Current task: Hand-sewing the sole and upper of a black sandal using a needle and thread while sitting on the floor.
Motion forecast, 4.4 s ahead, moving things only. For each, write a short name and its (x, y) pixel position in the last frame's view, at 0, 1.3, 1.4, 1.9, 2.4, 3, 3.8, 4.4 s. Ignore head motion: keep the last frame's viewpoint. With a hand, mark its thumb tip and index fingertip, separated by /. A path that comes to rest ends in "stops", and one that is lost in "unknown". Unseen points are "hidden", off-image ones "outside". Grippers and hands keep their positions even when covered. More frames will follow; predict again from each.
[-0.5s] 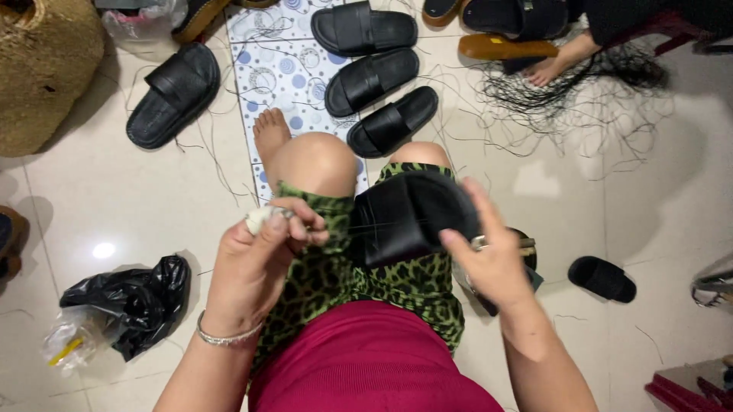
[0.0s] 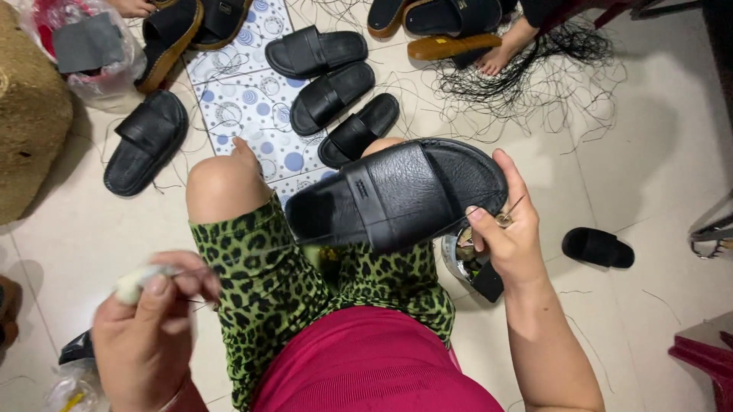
black slide sandal: (396, 196) (368, 227) (368, 228) (366, 228) (358, 230) (352, 223) (358, 222) (357, 217)
sewing awl with metal needle: (505, 216) (413, 252) (413, 255) (412, 256) (396, 254) (393, 254) hidden hidden
black sewing thread: (275, 248) (363, 250) (363, 250) (363, 250) hidden hidden hidden (398, 260)
left hand: (177, 281)/(180, 273) (389, 271)/(369, 203) (390, 272)/(372, 206) (395, 273)/(381, 212) (328, 287)/(335, 278) (376, 291)/(371, 286) (369, 257)/(370, 243) (323, 245)/(325, 226)
right hand: (471, 213)/(498, 155) (444, 269)/(404, 247) (442, 269)/(404, 251) (434, 266)/(409, 252) (409, 260)/(404, 243) (410, 258)/(402, 242) (492, 281)/(442, 248) (432, 294)/(420, 288)

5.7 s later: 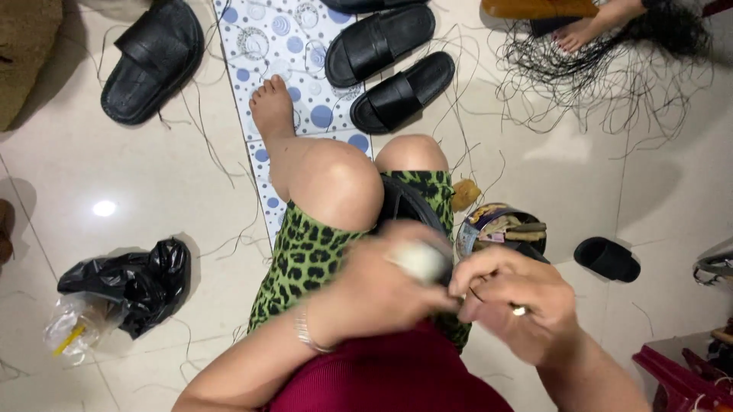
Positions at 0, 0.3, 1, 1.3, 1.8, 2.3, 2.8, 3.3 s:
black slide sandal: (410, 217) (410, 217) (409, 232) (410, 229) (411, 232) (419, 231) (407, 236) (405, 226)
sewing awl with metal needle: (504, 304) (495, 264) (466, 270) (437, 266) (443, 266) (488, 276) (462, 276) (438, 265)
black sewing thread: (467, 293) (236, 221) hidden hidden hidden hidden hidden hidden
left hand: (431, 284)/(415, 250) (151, 195)/(154, 212) (432, 281)/(422, 220) (430, 282)/(421, 226) (409, 274)/(418, 253) (419, 282)/(420, 263) (426, 292)/(410, 299) (410, 300)/(408, 297)
right hand: (481, 291)/(486, 305) (504, 284)/(484, 243) (496, 292)/(456, 259) (461, 278)/(456, 265) (464, 281)/(457, 257) (512, 291)/(479, 260) (495, 293)/(457, 265) (454, 274)/(451, 255)

